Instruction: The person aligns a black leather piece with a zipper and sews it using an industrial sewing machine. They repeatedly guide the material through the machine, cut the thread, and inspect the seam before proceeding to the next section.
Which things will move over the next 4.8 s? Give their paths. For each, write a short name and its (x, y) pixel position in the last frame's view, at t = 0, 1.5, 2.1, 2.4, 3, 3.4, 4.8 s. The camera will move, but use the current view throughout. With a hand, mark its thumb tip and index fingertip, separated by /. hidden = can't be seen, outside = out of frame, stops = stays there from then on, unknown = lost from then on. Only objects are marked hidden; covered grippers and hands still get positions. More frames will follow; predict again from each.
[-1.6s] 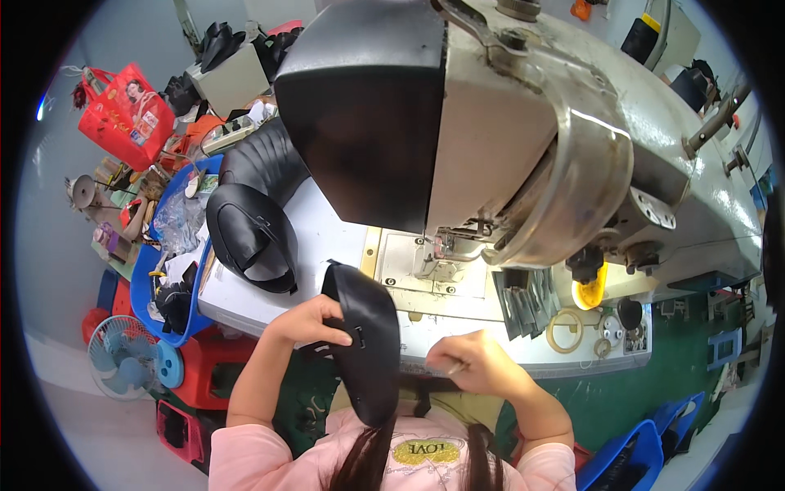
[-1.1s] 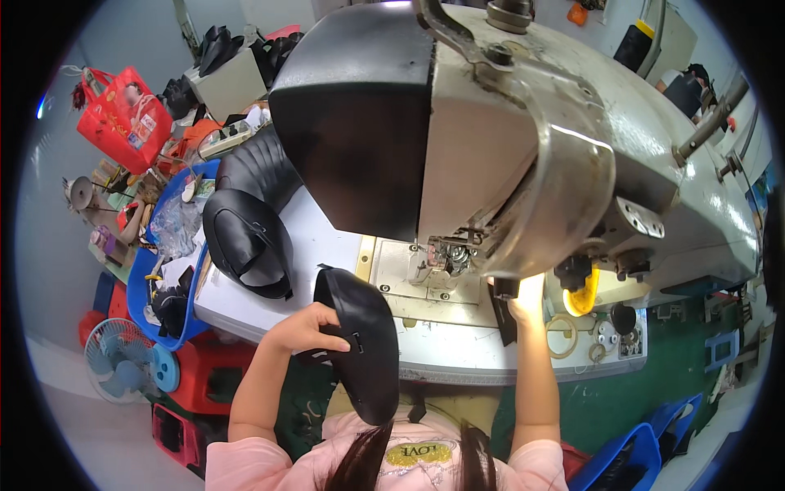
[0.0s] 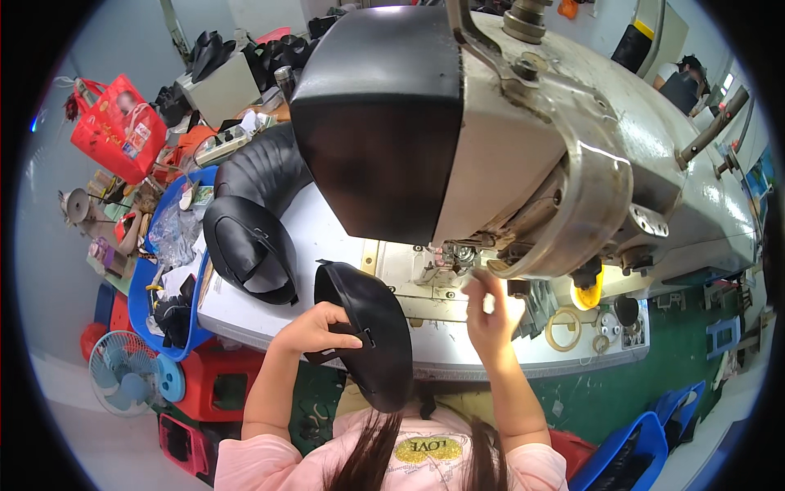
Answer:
black leather shoe upper: (373, 335) (383, 337) (426, 308) (424, 306) (438, 304) (457, 305) (433, 295)
black slotted leather strap: (331, 351) (338, 352) (367, 323) (365, 318) (382, 314) (404, 316) (392, 262)
metal thread snips: hidden hidden (480, 269) (463, 264) hidden hidden (519, 281)
left hand: (358, 347)/(361, 338) (367, 343)/(369, 334) (405, 316)/(402, 305) (400, 312)/(395, 303) (425, 293)/(426, 286) (435, 281)/(438, 271) (443, 260)/(450, 245)
right hand: (475, 282)/(475, 278) (527, 266)/(519, 271) (465, 264)/(469, 255) (469, 269)/(467, 246) (498, 276)/(501, 285) (497, 280)/(495, 273) (516, 277)/(514, 273)

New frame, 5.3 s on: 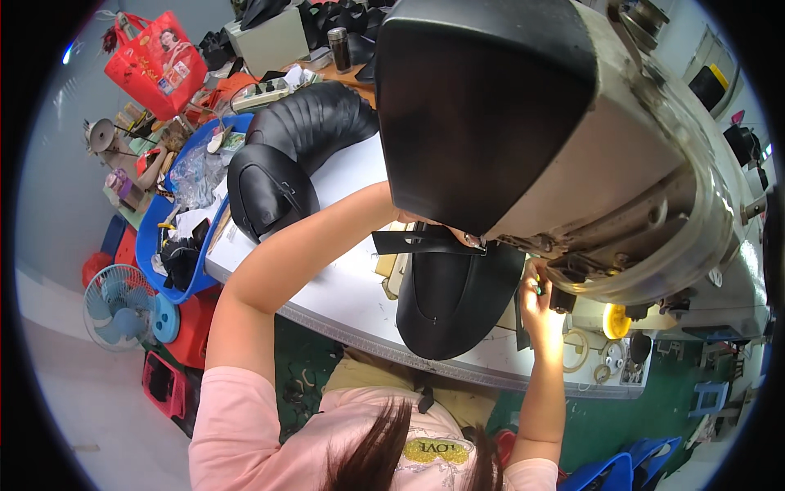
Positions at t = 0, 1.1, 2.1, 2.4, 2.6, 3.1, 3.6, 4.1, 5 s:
black leather shoe upper: (454, 288) (457, 279) (459, 281) (457, 285) (455, 294) (460, 293) (468, 284) (431, 302) (389, 299)
black slotted leather strap: (421, 242) (424, 232) (429, 234) (424, 238) (423, 248) (426, 250) (427, 244) (409, 358) hidden
metal thread snips: (537, 286) hidden hidden hidden hidden hidden hidden (473, 322) (427, 344)
left hand: (474, 248)/(482, 233) (479, 243)/(486, 229) (483, 241)/(490, 226) (477, 242)/(484, 225) (474, 250)/(479, 231) (470, 250)/(479, 234) (469, 228)/(479, 212) (441, 314)/(446, 292) (400, 308)/(409, 316)

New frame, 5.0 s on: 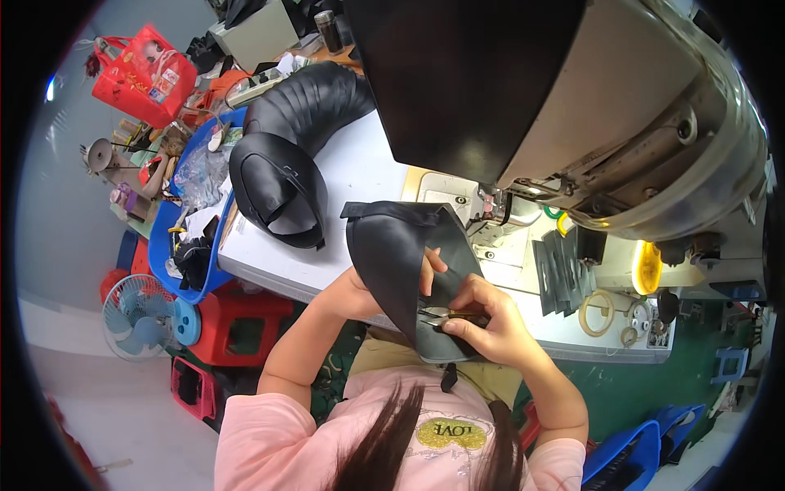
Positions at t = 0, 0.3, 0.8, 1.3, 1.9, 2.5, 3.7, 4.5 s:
black leather shoe upper: (405, 270) (409, 261) (401, 238) (411, 248) (414, 246) (424, 245) (463, 275) (459, 285)
black slotted leather strap: hidden hidden (385, 287) (406, 283) (412, 279) (411, 280) (455, 306) (450, 315)
metal thread snips: (449, 315) (477, 308) (519, 296) (478, 295) (497, 292) (477, 312) hidden hidden
left hand: (417, 279)/(427, 286) (387, 274)/(393, 266) (332, 244)/(373, 229) (352, 258)/(407, 241) (411, 293)/(422, 261) (418, 291)/(423, 258) (370, 278)/(383, 257) (392, 298)/(396, 261)
right hand: (447, 326)/(458, 313) (542, 242)/(546, 238) (498, 282)/(500, 287) (449, 295)/(451, 297) (465, 292)/(466, 295) (453, 299)/(458, 306) (494, 315)/(490, 271) (489, 323)/(487, 277)

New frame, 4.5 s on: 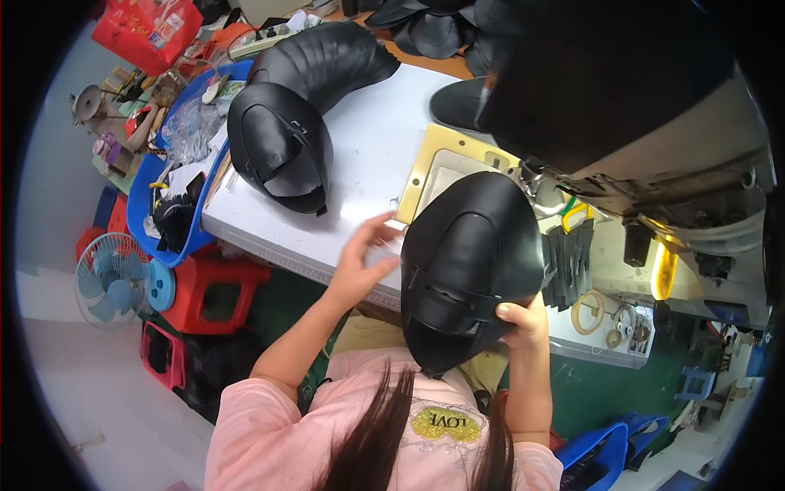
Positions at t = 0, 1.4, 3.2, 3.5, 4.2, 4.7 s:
black leather shoe upper: (470, 268) (505, 245) stops
black slotted leather strap: (457, 298) (508, 210) hidden hidden hidden hidden
metal thread snips: hidden (558, 234) hidden hidden (660, 340) hidden
left hand: (397, 276)/(404, 236) (491, 199)/(513, 197) (493, 193)/(495, 190) (487, 191)/(492, 189) (497, 204)/(505, 201) (498, 203)/(509, 198)
right hand: (498, 310)/(497, 263) (536, 225)/(536, 216) unknown

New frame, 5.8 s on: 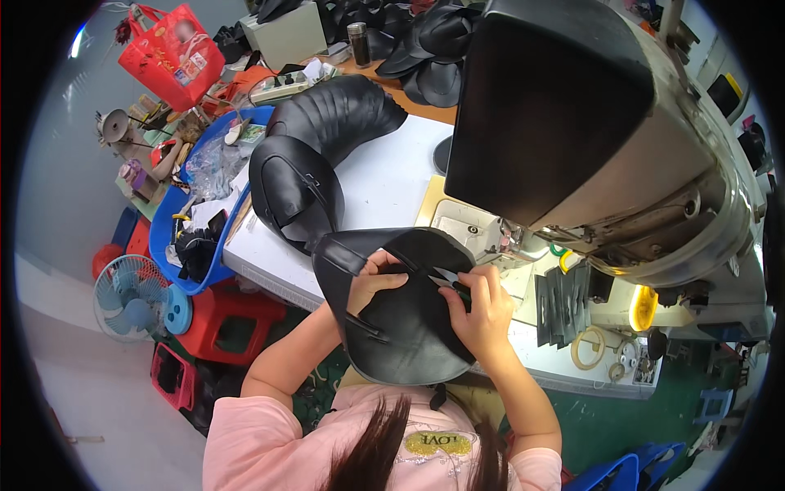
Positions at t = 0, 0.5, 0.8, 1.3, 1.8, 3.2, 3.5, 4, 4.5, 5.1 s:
black leather shoe upper: (402, 309) (412, 302) (418, 249) (439, 150) (427, 159) hidden hidden hidden hidden hidden
black leather shoe upper: (296, 189) (296, 189) (296, 189) (296, 189) (296, 189) (446, 296) (456, 294) (462, 291) stops
black slotted leather strap: hidden hidden hidden hidden hidden (546, 332) (468, 341) (469, 345) (469, 345) (437, 338)
metal thread snips: (450, 282) (495, 302) (469, 285) (521, 313) (562, 335) hidden hidden hidden hidden (534, 292)
left hand: (405, 277)/(408, 266) (418, 272)/(428, 269) (388, 263)/(384, 246) (420, 141)/(418, 135) (399, 141)/(404, 140) (405, 277)/(428, 290) (452, 302)/(465, 314) (467, 316)/(471, 313) (471, 315)/(473, 315) (471, 316)/(475, 309)
right hand: (447, 290)/(465, 278) (467, 297)/(474, 312) (452, 274)/(452, 288) (513, 347)/(508, 348) (558, 330)/(563, 330) (559, 314)/(558, 316) (477, 321)/(476, 329) (475, 327)/(476, 336) (477, 329)/(476, 336) (493, 319)/(492, 297)

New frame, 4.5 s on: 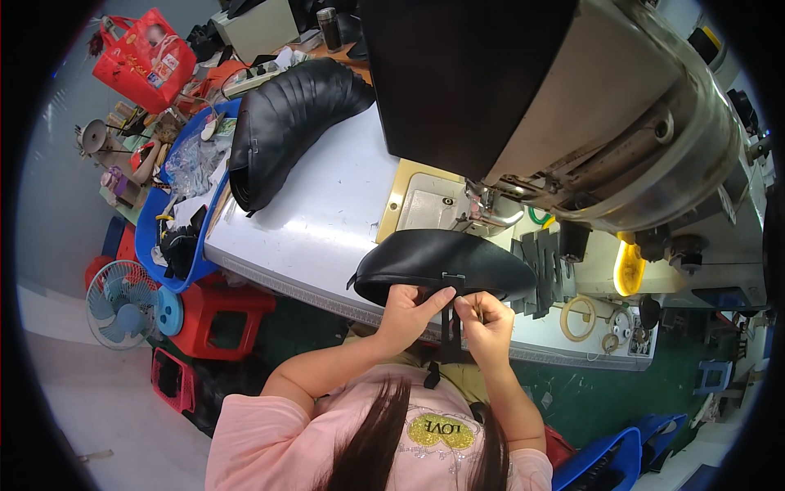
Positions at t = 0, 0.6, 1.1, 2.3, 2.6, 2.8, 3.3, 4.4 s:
black leather shoe upper: (439, 263) (443, 264) (446, 249) (453, 266) (454, 265) (458, 247) stops
black slotted leather strap: (450, 319) (414, 314) (406, 279) (430, 214) (431, 214) (429, 197) stops
metal thread snips: hidden (513, 261) (508, 246) (534, 256) (533, 256) (533, 251) hidden hidden
left hand: (449, 288)/(452, 288) (448, 288)/(453, 281) (440, 260)/(439, 251) (480, 202)/(482, 171) (475, 204)/(486, 173) (479, 191)/(491, 162) stops
right hand: (458, 302)/(458, 310) (471, 290)/(469, 268) (460, 265)/(469, 243) (501, 238)/(515, 241) (498, 239)/(514, 248) (508, 242)/(505, 257) unknown

